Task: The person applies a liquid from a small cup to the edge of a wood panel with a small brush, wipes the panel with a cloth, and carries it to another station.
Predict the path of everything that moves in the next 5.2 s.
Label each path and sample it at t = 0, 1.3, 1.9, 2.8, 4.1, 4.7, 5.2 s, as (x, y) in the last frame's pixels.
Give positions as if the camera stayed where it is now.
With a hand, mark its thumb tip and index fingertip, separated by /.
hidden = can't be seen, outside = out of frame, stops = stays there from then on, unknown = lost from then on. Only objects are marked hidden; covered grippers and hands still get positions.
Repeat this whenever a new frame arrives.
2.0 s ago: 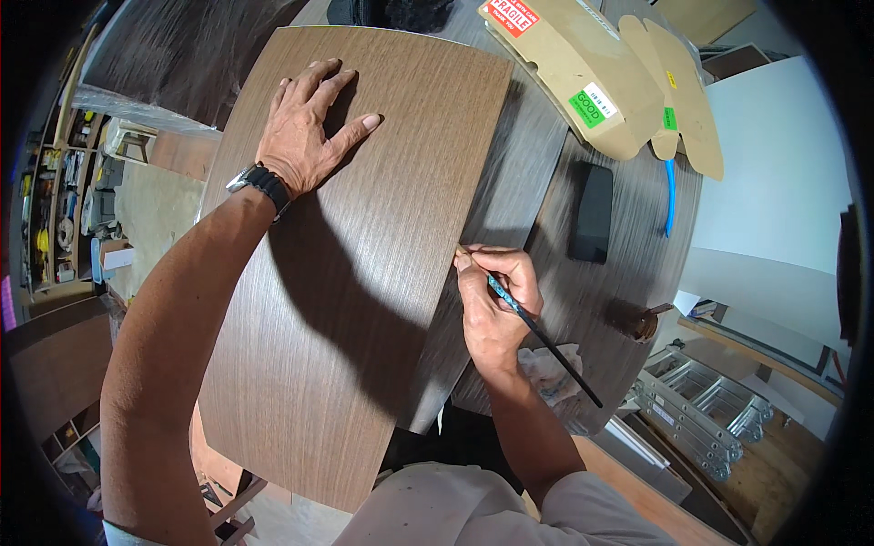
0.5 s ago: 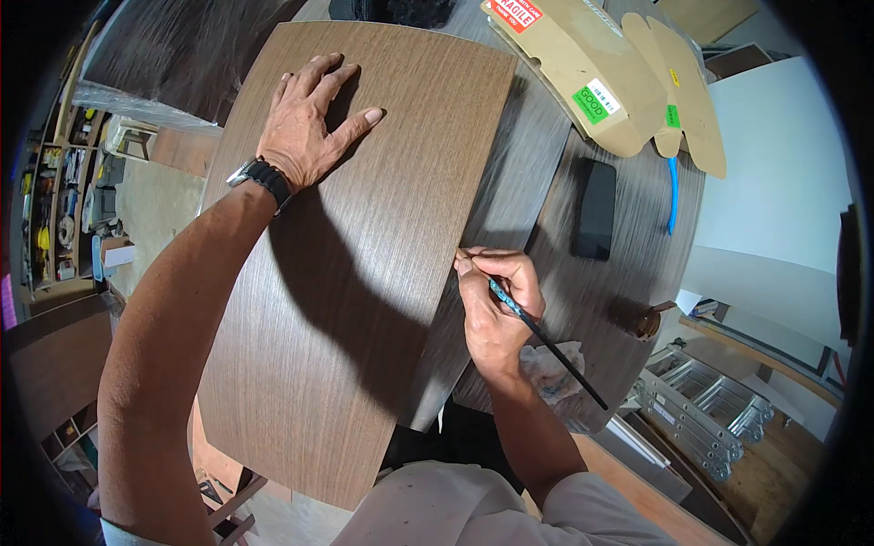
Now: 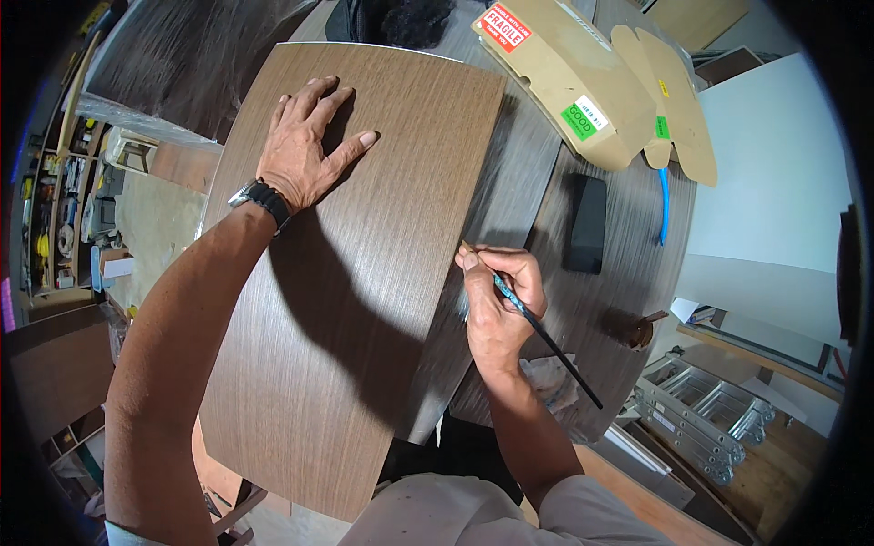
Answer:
small black paintbrush with blue grip: (533, 324) (570, 392) (595, 458) (627, 460) (668, 318) (679, 333) (685, 391)
left hand: (371, 140)/(345, 86) (355, 121)/(339, 86) (501, 128)/(442, 66) (390, 332)/(419, 255) (445, 420)/(453, 410) (300, 326)/(268, 303) (305, 292)/(280, 266)
right hand: (468, 260)/(481, 260) (518, 342)/(530, 343) (566, 419)/(574, 420) (603, 428)/(610, 427) (638, 317)/(641, 312) (651, 320)/(653, 318) (667, 358)/(664, 356)

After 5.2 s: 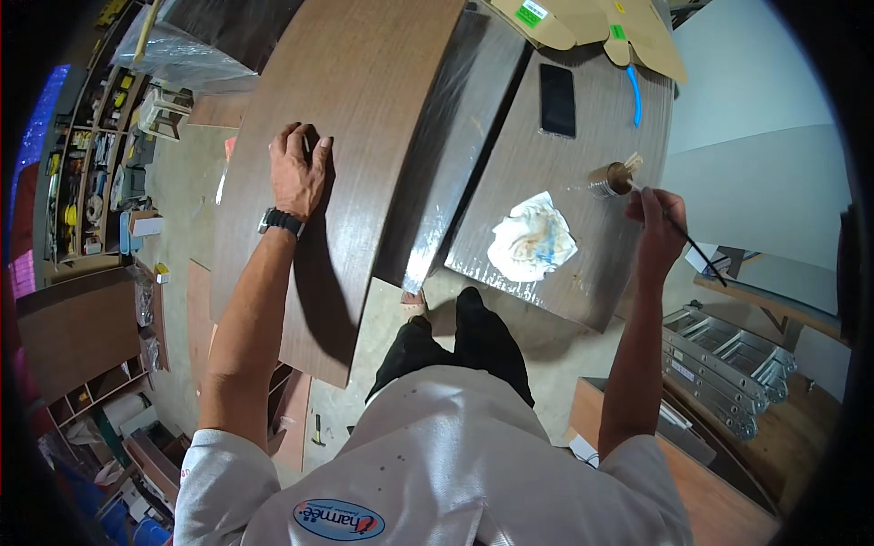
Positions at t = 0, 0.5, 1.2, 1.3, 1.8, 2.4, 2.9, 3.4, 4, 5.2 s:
small black paintbrush with blue grip: (679, 231) (554, 226) (509, 159) (506, 155) (500, 147) (499, 145) (503, 144) (503, 144) (503, 151) hidden
left hand: (324, 140)/(307, 125) (334, 93)/(317, 76) (338, 87)/(316, 68) stops
right hand: (648, 191)/(646, 193) (503, 180)/(509, 177) (461, 121)/(465, 120) (460, 116)/(465, 115) (451, 106)/(456, 106) (446, 108)/(452, 108) (446, 107)/(452, 108) stops

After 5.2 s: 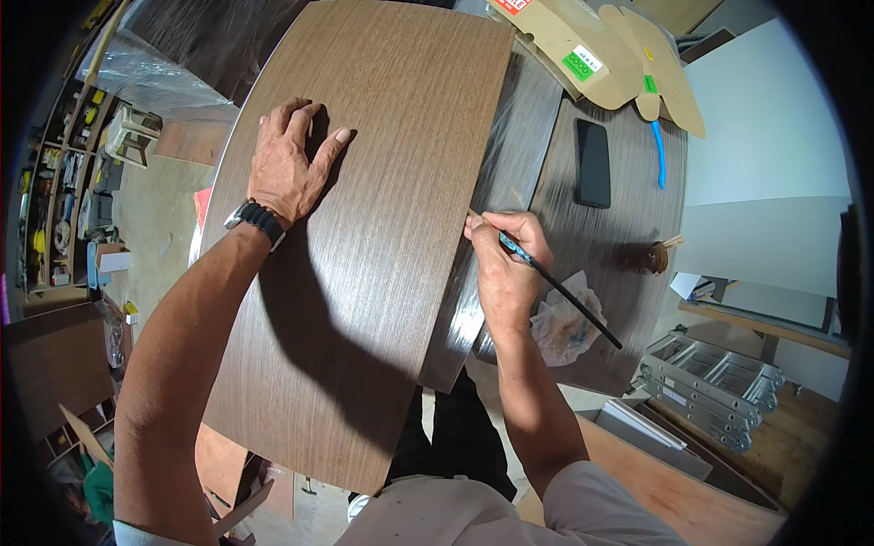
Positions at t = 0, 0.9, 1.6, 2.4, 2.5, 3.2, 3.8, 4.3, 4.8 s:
small black paintbrush with blue grip: hidden (539, 300) (533, 322) (523, 343) (523, 345) (561, 240) (560, 223) (560, 232) (544, 284)

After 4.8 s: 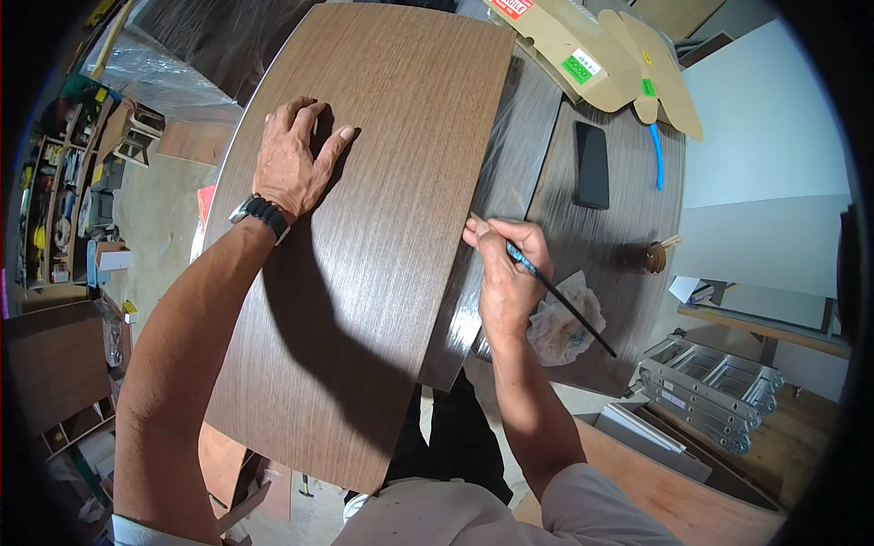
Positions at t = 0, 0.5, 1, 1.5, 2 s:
small black paintbrush with blue grip: (544, 281) (521, 341) (518, 346) (517, 348) (514, 355)
right hand: (484, 227)/(489, 225) (466, 286)/(472, 288) (460, 289)/(471, 289) (460, 291)/(469, 292) (457, 299)/(465, 300)

